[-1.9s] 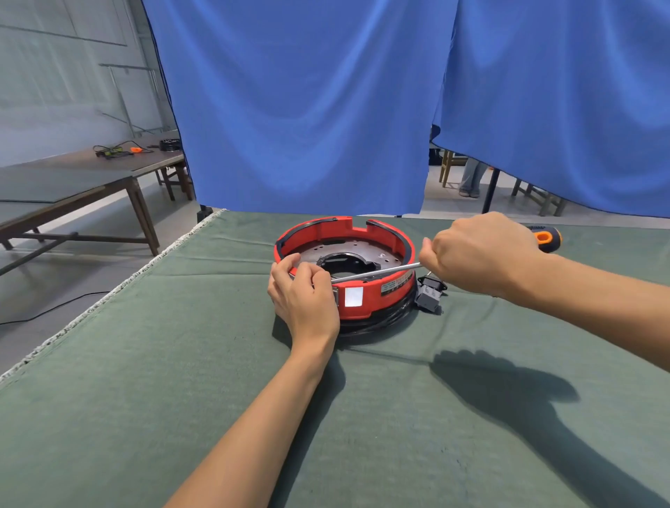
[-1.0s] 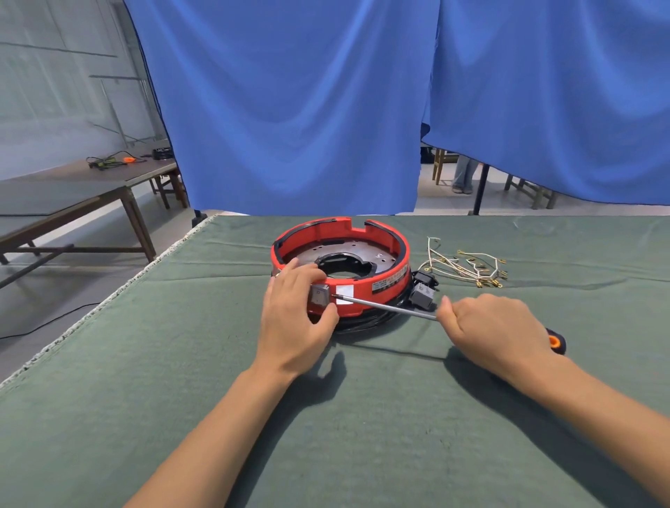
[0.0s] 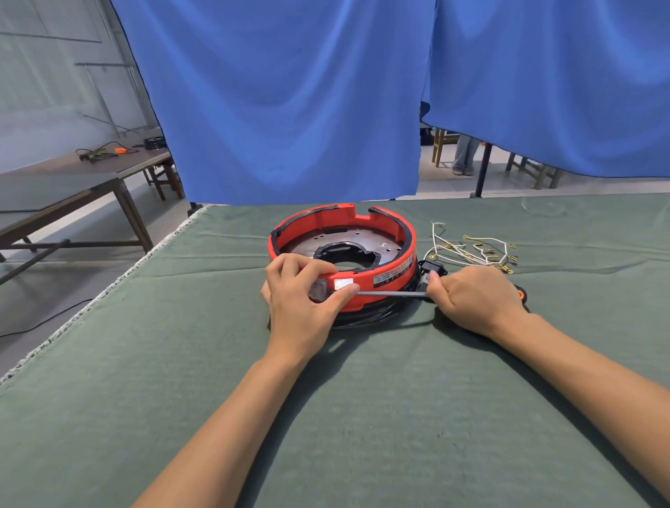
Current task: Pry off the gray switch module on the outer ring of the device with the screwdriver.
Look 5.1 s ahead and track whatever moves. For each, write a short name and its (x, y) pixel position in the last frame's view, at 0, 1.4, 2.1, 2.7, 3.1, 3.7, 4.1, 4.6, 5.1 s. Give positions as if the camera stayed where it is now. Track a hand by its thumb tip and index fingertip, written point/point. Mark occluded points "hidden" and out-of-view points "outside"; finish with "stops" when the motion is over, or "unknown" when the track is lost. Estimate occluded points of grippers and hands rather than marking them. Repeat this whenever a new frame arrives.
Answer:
screwdriver with black and orange handle: (434, 295) (419, 323) (428, 329) (416, 318) (393, 333) (425, 309) (423, 280) (398, 317) (384, 332)
round red and black device: (342, 262) (250, 292) (246, 312) (234, 312) (232, 313) (230, 312) stops
gray switch module: (318, 290) (317, 284) (333, 262) (322, 265) (320, 264) hidden hidden hidden hidden
left hand: (356, 282)/(340, 274) (321, 294)/(307, 279) (309, 248)/(298, 269) (307, 246)/(315, 253) (305, 247)/(317, 253) (301, 243)/(314, 253) (297, 245)/(311, 253) (298, 246)/(314, 254) (297, 241)/(308, 246)
right hand: (429, 274)/(456, 304) (406, 309)/(441, 342) (416, 314)/(453, 349) (401, 303)/(427, 331) (380, 321)/(393, 348) (397, 298)/(436, 318) (404, 274)/(436, 287) (382, 305)/(416, 334) (367, 313)/(397, 357)

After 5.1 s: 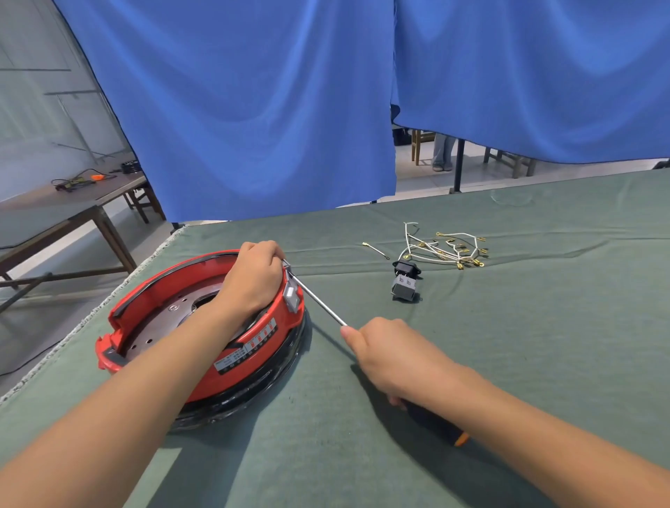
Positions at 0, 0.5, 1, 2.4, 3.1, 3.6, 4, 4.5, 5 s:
screwdriver with black and orange handle: (358, 337) (367, 308) (333, 322) hidden hidden (356, 311) (336, 346) (334, 348) (363, 288)
round red and black device: (203, 334) (202, 334) (202, 334) (201, 333) (199, 334) (196, 334) (195, 336) (198, 335) (245, 337)
left hand: (270, 254)/(282, 259) (272, 252)/(279, 262) (270, 253)/(279, 261) (268, 252)/(279, 257) (266, 253)/(276, 258) (261, 254)/(273, 259) (260, 253)/(272, 258) (259, 253)/(273, 255) (318, 270)/(333, 271)
right hand: (340, 320)/(372, 360) (356, 299)/(377, 318) (344, 334)/(333, 326) (347, 286)/(337, 283) unknown

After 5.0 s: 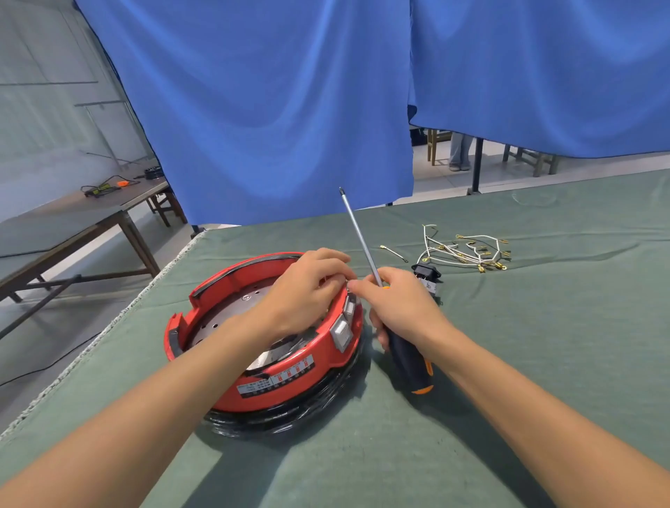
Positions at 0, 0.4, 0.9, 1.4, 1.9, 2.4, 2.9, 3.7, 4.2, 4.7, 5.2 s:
screwdriver with black and orange handle: (383, 292) (388, 291) (425, 312) (435, 317) (436, 316) (428, 300) (421, 287) (421, 286) (406, 296) (393, 290) (396, 292)
round red and black device: (266, 339) (265, 339) (266, 333) (285, 281) (286, 285) (286, 285) (290, 283) (296, 282) (294, 279) stops
gray switch module: (352, 296) (349, 285) (349, 287) (314, 296) (311, 296) (309, 297) (305, 300) (311, 308) (307, 302) stops
left hand: (337, 274)/(352, 275) (340, 262)/(352, 274) (360, 293)/(333, 283) (299, 297)/(326, 265) (314, 273)/(313, 291) (325, 278)/(319, 288) (318, 280)/(320, 290) (305, 305)/(307, 294) (313, 327)/(297, 294) stops
right hand: (348, 282)/(358, 294) (352, 289)/(351, 289) (405, 298)/(411, 327) (402, 306)/(442, 329) (404, 310)/(453, 327) (412, 306)/(437, 307) (409, 300)/(425, 296) (406, 308)/(428, 294) (382, 306)/(421, 299) (354, 301)/(405, 295) (352, 302)/(406, 298)

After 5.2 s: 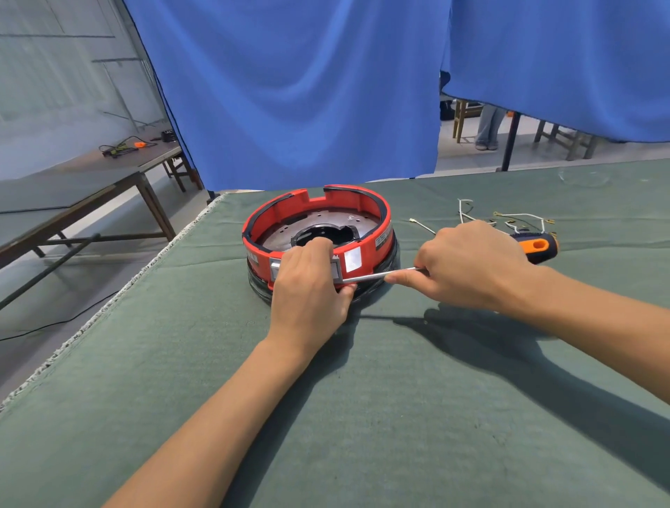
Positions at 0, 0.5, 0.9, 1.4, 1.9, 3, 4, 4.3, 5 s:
screwdriver with black and orange handle: (434, 267) (439, 279) (458, 282) (482, 239) (498, 269) (507, 256) (494, 289) (499, 290) (458, 242)
round red and black device: (319, 246) (318, 246) (318, 244) (320, 246) (320, 246) (326, 245) (345, 245) (346, 244) (351, 242)
gray switch module: (336, 270) (335, 270) (329, 272) (389, 263) (459, 298) (489, 271) hidden hidden (492, 268)
gray switch module: hidden hidden hidden (304, 270) (304, 270) hidden (349, 270) stops
left hand: (341, 294)/(326, 262) (343, 292)/(324, 266) (348, 279)/(334, 251) (417, 268)/(388, 240) (474, 312)/(476, 240) (360, 252)/(353, 245) (373, 286)/(352, 251) (389, 267)/(359, 252) (385, 255)/(363, 260)
right hand: (386, 274)/(442, 274) (387, 282)/(449, 289) (424, 285)/(486, 291) (427, 240)/(450, 273) (443, 285)/(463, 296) (482, 249)/(503, 280) (465, 281)/(515, 299) (457, 278)/(512, 302) (435, 251)/(478, 247)

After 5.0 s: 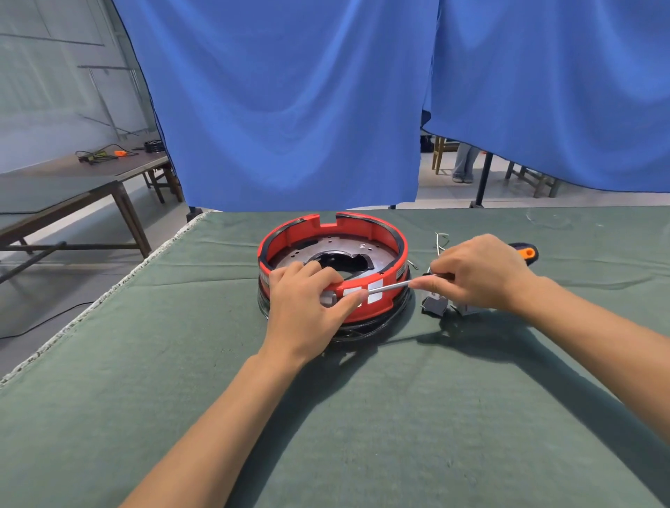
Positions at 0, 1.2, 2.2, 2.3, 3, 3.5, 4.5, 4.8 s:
screwdriver with black and orange handle: (435, 277) (466, 330) (459, 337) (460, 337) (458, 312) (437, 286) (447, 313) (396, 307)
gray switch module: (329, 299) (330, 304) (329, 305) (329, 304) (330, 305) (331, 305) (328, 311) (326, 312)
left hand: (365, 287)/(345, 290) (363, 305)/(339, 278) (366, 306)/(343, 277) (367, 308)/(344, 275) (372, 308)/(344, 283) (370, 306)/(344, 289) (347, 310)/(317, 286) (340, 309)/(316, 300)
right hand: (414, 285)/(453, 282) (439, 333)/(485, 342) (422, 328)/(479, 357) (421, 330)/(480, 357) (421, 316)/(480, 319) (406, 293)/(457, 294) (415, 307)/(482, 334) (365, 295)/(427, 333)

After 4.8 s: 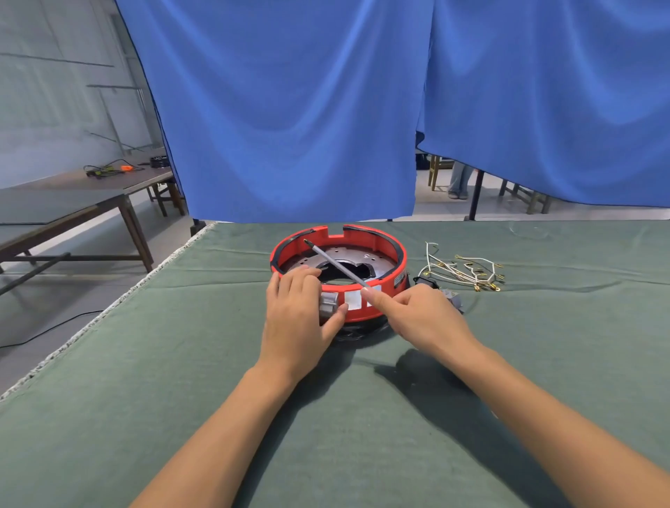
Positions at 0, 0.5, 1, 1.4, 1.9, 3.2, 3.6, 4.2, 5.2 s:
screwdriver with black and orange handle: (387, 301) (407, 296) (443, 304) (481, 308) (483, 309) (432, 311) (437, 316) (437, 318) (415, 287)
round red and black device: (339, 280) (339, 280) (339, 280) (337, 279) (339, 278) (309, 282) (309, 284) (310, 285) (324, 281)
gray switch module: (328, 305) (370, 297) (417, 302) (465, 309) (465, 314) hidden hidden hidden hidden
left hand: (340, 305)/(318, 296) (365, 297)/(362, 287) (383, 326)/(370, 274) (359, 324)/(361, 281) (366, 324)/(360, 286) (333, 305)/(324, 287) (335, 300)/(327, 290) (361, 293)/(329, 293) (367, 300)/(328, 301)
right hand: (361, 290)/(414, 323) (369, 298)/(370, 311) (395, 322)/(420, 302) (447, 316)/(476, 308) (459, 319)/(482, 315) (415, 300)/(427, 319) (420, 311)/(457, 333) (412, 315)/(459, 334) (394, 283)/(429, 288)

